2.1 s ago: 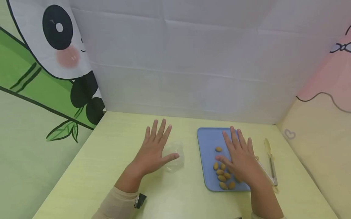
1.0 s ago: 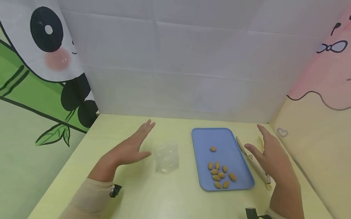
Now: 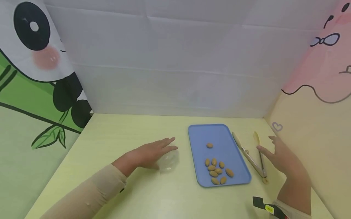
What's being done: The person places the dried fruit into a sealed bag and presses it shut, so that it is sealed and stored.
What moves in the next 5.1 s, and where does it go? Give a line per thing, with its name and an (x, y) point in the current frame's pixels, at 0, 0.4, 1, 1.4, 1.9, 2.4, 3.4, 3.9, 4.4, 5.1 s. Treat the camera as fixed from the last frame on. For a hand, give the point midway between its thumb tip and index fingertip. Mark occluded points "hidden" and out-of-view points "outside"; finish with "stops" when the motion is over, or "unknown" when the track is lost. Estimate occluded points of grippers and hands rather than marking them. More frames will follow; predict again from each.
clear plastic jar: (168, 158) (168, 152) (167, 151) (165, 152) (165, 153) (165, 154) (164, 155) (164, 157) (164, 159) (165, 161)
yellow-tipped metal tongs: (253, 156) (253, 156) (253, 156) (251, 154) (253, 153) (259, 149) (231, 150) (227, 151) (228, 147) (205, 151)
brown almond: (210, 145) (210, 145) (210, 145) (210, 145) (210, 145) (210, 145) (210, 145) (208, 146) (207, 139) (181, 144)
right hand: (258, 141) (258, 148) (253, 152) (251, 155) (252, 157) (256, 149) (232, 157) (230, 158) (230, 155) (213, 160)

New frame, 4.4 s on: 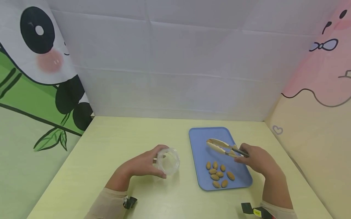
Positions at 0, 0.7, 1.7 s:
yellow-tipped metal tongs: (231, 151) (211, 155) (209, 155)
brown almond: (209, 142) (184, 147) (165, 162)
right hand: (231, 158) (216, 163) (212, 164)

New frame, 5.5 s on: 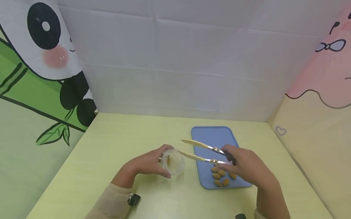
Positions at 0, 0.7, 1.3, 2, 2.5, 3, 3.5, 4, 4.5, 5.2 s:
yellow-tipped metal tongs: (211, 155) (238, 152) (241, 165) (239, 165) (238, 154) (225, 150) (205, 159) (205, 158) (222, 150) (240, 150)
brown almond: (219, 164) (219, 164) (217, 162) (216, 161) (214, 145) (198, 140) (177, 153) hidden hidden hidden
right hand: (216, 163) (242, 162) (242, 171) (242, 171) (238, 160) (228, 159) (209, 167) (211, 167) (226, 160) (243, 159)

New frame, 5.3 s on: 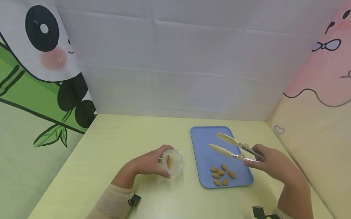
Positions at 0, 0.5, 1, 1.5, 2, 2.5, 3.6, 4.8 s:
yellow-tipped metal tongs: (241, 151) (250, 168) (249, 172) (249, 168) (240, 158) (214, 157) (207, 156) (237, 173)
brown almond: (224, 167) (224, 167) (224, 168) (224, 162) (212, 149) (184, 150) hidden hidden
right hand: (245, 160) (254, 175) (253, 179) (252, 176) (243, 166) (218, 164) (213, 165) (240, 179)

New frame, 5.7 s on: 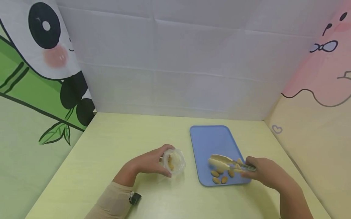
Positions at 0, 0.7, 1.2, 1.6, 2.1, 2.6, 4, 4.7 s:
yellow-tipped metal tongs: (235, 165) (220, 156) (205, 156) (203, 155) (211, 154) (226, 160) (243, 174) (233, 160)
brown almond: (211, 161) (194, 148) (178, 151) (172, 162) (171, 161) (171, 161) hidden hidden
brown almond: (220, 171) (220, 171) (220, 171) (220, 171) (220, 171) (220, 171) (218, 170) (207, 153)
right hand: (238, 171) (223, 164) (209, 163) (208, 163) (216, 163) (231, 169) (249, 180) (237, 167)

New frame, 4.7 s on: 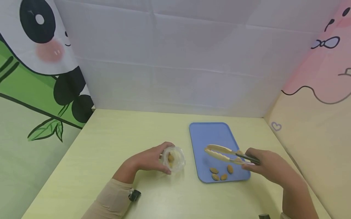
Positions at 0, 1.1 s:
yellow-tipped metal tongs: (235, 157) (202, 159)
brown almond: (208, 150) (173, 156)
right hand: (238, 164) (209, 164)

